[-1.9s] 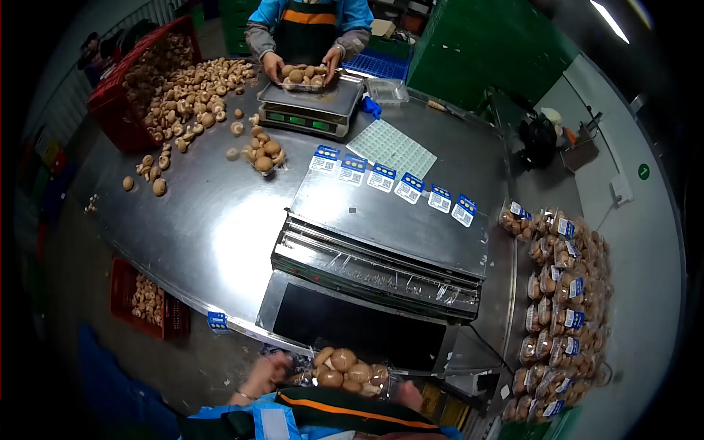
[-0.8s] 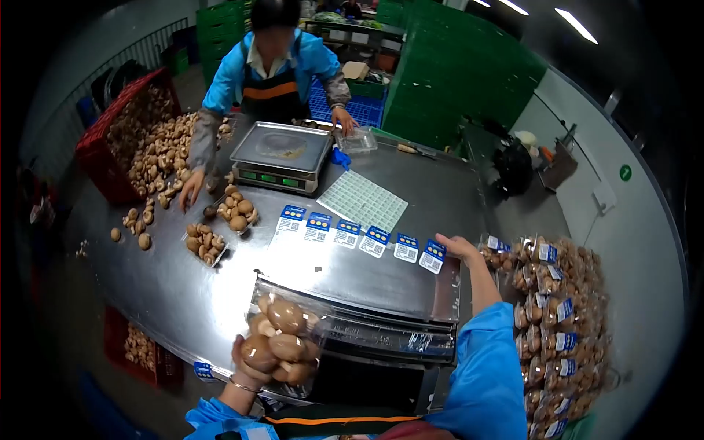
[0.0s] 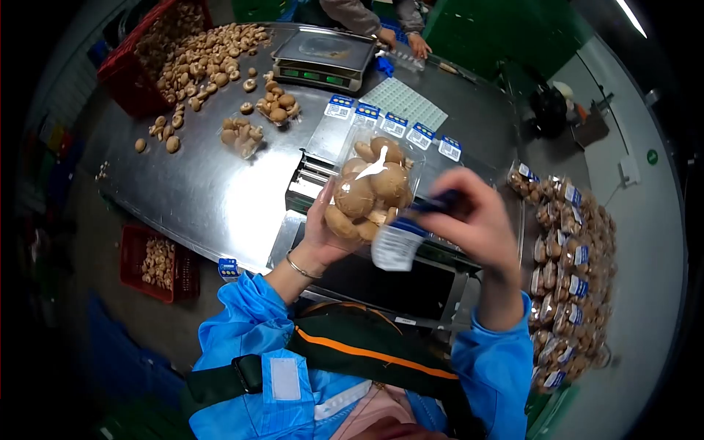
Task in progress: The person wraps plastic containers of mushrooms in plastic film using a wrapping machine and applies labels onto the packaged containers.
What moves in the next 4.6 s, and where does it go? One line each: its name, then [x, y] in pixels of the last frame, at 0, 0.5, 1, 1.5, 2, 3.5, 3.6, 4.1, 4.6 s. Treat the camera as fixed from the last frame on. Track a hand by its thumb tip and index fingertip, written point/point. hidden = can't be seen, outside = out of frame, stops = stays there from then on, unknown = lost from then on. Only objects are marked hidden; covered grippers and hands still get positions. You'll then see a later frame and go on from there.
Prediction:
clear plastic tray of mushrooms: [370, 189] [395, 210] [540, 233] [516, 199] stops
blue and white label sticker: [400, 239] [383, 198] [535, 241] [521, 196] stops
left hand: [330, 176]/[376, 175] [350, 195]/[389, 197] [510, 256]/[516, 226] [255, 176]/[255, 167] [213, 133]/[210, 128] [354, 196]/[333, 194] [360, 195]/[342, 194] [352, 196]/[332, 192] [333, 196]/[311, 211]
right hand: [425, 224]/[428, 199] [373, 341]/[362, 327] [542, 256]/[530, 240] [523, 204]/[515, 213] [517, 296]/[515, 301] [457, 238]/[467, 244] [454, 230]/[464, 240] [473, 220]/[474, 232] [518, 259]/[516, 276]

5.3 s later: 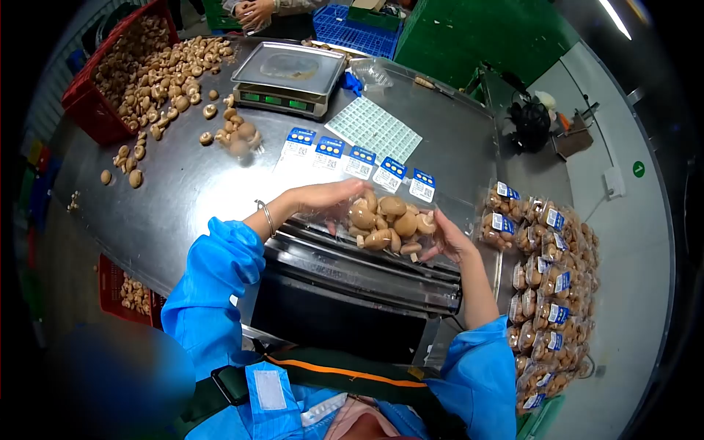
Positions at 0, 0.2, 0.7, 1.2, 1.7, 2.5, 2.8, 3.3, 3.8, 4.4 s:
clear plastic tray of mushrooms: [391, 224] [382, 279] [352, 320] [325, 366] [316, 353] [256, 249] [263, 251] [286, 265] [399, 334] [501, 309]
blue and white label sticker: [422, 185] [422, 185] [422, 185] [422, 185] [422, 185] [415, 208] [356, 319] [288, 282] [413, 329] [505, 308]
clear plastic wrapping film: [391, 231] [383, 277] [352, 318] [324, 365] [315, 341] [354, 261] stops
left hand: [361, 180]/[371, 192] [348, 235]/[355, 245] [293, 293]/[296, 299] [295, 353]/[299, 352] [271, 318]/[320, 335] [209, 256]/[254, 241] [217, 258]/[261, 246] [256, 294]/[290, 284] [384, 329]/[399, 315] [437, 321]/[444, 305]
right hand: [436, 207]/[417, 214] [441, 260]/[419, 266] [409, 342]/[396, 342] [350, 370]/[346, 369] [352, 380]/[343, 354] [437, 218]/[429, 210] [391, 300]/[389, 284] [277, 358]/[257, 330] [468, 342]/[486, 302] [513, 314]/[506, 309]

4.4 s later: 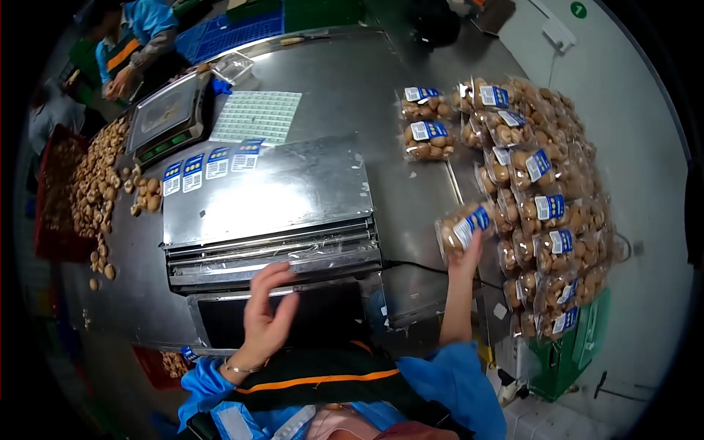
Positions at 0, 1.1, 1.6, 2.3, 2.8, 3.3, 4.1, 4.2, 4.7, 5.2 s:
clear plastic tray of mushrooms: [464, 231] [427, 178] stops
clear plastic tray of mushrooms: [146, 195] [150, 194] [149, 199] [126, 199] [211, 211] [219, 210] [222, 208] [228, 208] [247, 204] [244, 205]
blue and white label sticker: [471, 227] [435, 168] stops
left hand: [294, 300]/[291, 279] [136, 197]/[135, 194] [142, 213]/[140, 216] [113, 226]/[114, 226] [183, 216]/[172, 191] [201, 233]/[189, 203] [210, 242]/[190, 188] [216, 238]/[198, 189] [224, 224]/[217, 187] [175, 279]/[169, 275]
right hand: [479, 232]/[474, 227] [348, 248]/[353, 237] [305, 264]/[306, 256] [162, 235]/[151, 220] [233, 244]/[227, 217] [229, 244]/[215, 202] [226, 229]/[215, 184] [227, 232]/[215, 190] [237, 225]/[235, 179] [339, 256]/[353, 251]

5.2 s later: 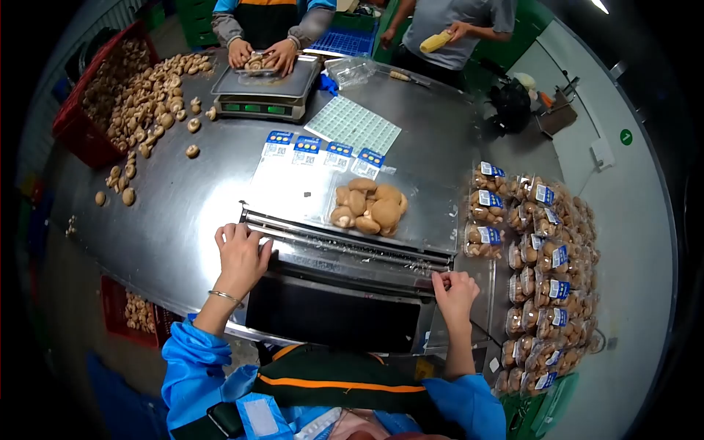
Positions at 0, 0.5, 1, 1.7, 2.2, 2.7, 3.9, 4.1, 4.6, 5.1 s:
clear plastic tray of mushrooms: [367, 208] [367, 208] [367, 208] [367, 208] [367, 206] [364, 243] [335, 355] [330, 367] [285, 299] [221, 239]
clear plastic wrapping film: [352, 260] [350, 254] [355, 252] [363, 257] [369, 214] [369, 235] [343, 354] [349, 365] [341, 259] [341, 259]
left hand: [268, 245]/[261, 238] [291, 241]/[282, 241] [281, 245]/[298, 238] [256, 217]/[268, 217] [342, 163]/[338, 164] [324, 204]/[333, 208] [314, 343]/[331, 340] [320, 340]/[339, 333] [235, 276]/[277, 277] [200, 246]/[243, 237]
right hand: [436, 277]/[444, 277] [411, 272]/[415, 276] [429, 274]/[416, 265] [480, 264]/[474, 262] [407, 193]/[411, 190] [426, 228]/[405, 238] [371, 359]/[372, 355] [383, 357]/[375, 351] [385, 155]/[361, 168] [379, 154]/[378, 147]

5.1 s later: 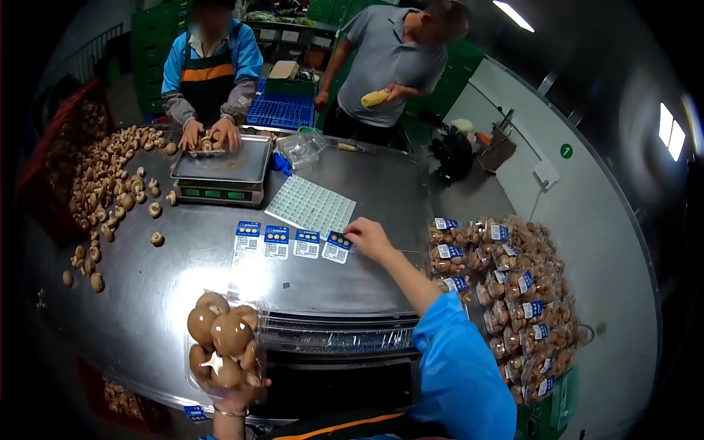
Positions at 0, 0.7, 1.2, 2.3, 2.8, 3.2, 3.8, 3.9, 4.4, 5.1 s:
clear plastic tray of mushrooms: [224, 344] [302, 362] [389, 348] [459, 312] [456, 319] stops
clear plastic tray of mushrooms: [208, 143] [208, 143] [208, 143] [208, 143] [191, 244] [204, 245] [256, 235] [302, 261] [342, 282] [347, 285]
blue and white label sticker: [337, 246] [321, 370] [392, 348] [469, 308] [461, 312] stops
left hand: [206, 354]/[243, 338] [261, 378]/[297, 358] [348, 359]/[384, 344] [271, 352]/[273, 364] [157, 252]/[156, 244] [170, 252]/[172, 254] [212, 256]/[213, 255] [260, 273]/[260, 272] [320, 294]/[309, 273] [324, 292]/[329, 272]
right hand: [349, 238]/[347, 232] [325, 363]/[328, 336] [443, 385]/[437, 365] [461, 320]/[455, 320] [464, 339]/[461, 337] [479, 340]/[478, 337] [339, 272]/[340, 259] [353, 276]/[353, 267] [387, 281]/[391, 264] [370, 273]/[368, 258]

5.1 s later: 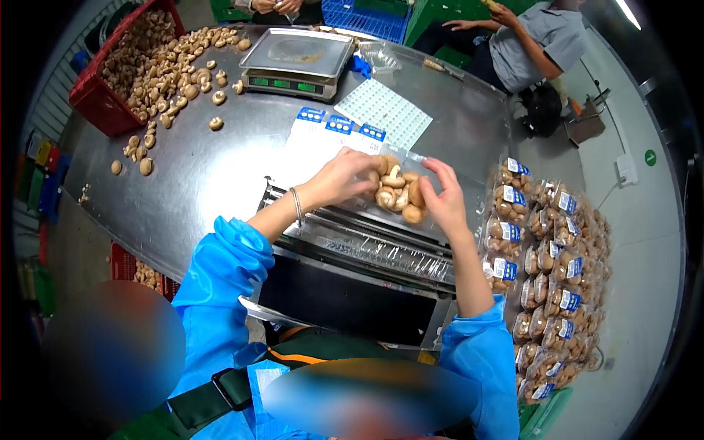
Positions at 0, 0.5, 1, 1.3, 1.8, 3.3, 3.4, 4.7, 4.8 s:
clear plastic tray of mushrooms: [398, 189] [400, 196] [403, 201] [403, 201] [403, 201] [403, 201] [403, 201] [393, 277] [391, 290]
clear plastic wrapping film: [374, 252] [374, 252] [374, 252] [371, 247] [374, 265] [383, 244] [383, 247] [399, 268] [397, 280]
left hand: [370, 186]/[381, 165] [375, 200]/[391, 177] [357, 212]/[358, 186] [311, 232]/[295, 227] [286, 248]/[269, 262] [310, 211]/[312, 209] [305, 211]/[307, 210] [360, 229]/[367, 234] [352, 242]/[362, 244]
right hand: [427, 181]/[429, 164] [413, 194]/[421, 172] [453, 209]/[467, 195] [437, 269]/[450, 273] [464, 286]/[470, 304] [466, 266]/[460, 283] [465, 278]/[458, 295] [464, 266]/[442, 255] [460, 280]/[439, 267]

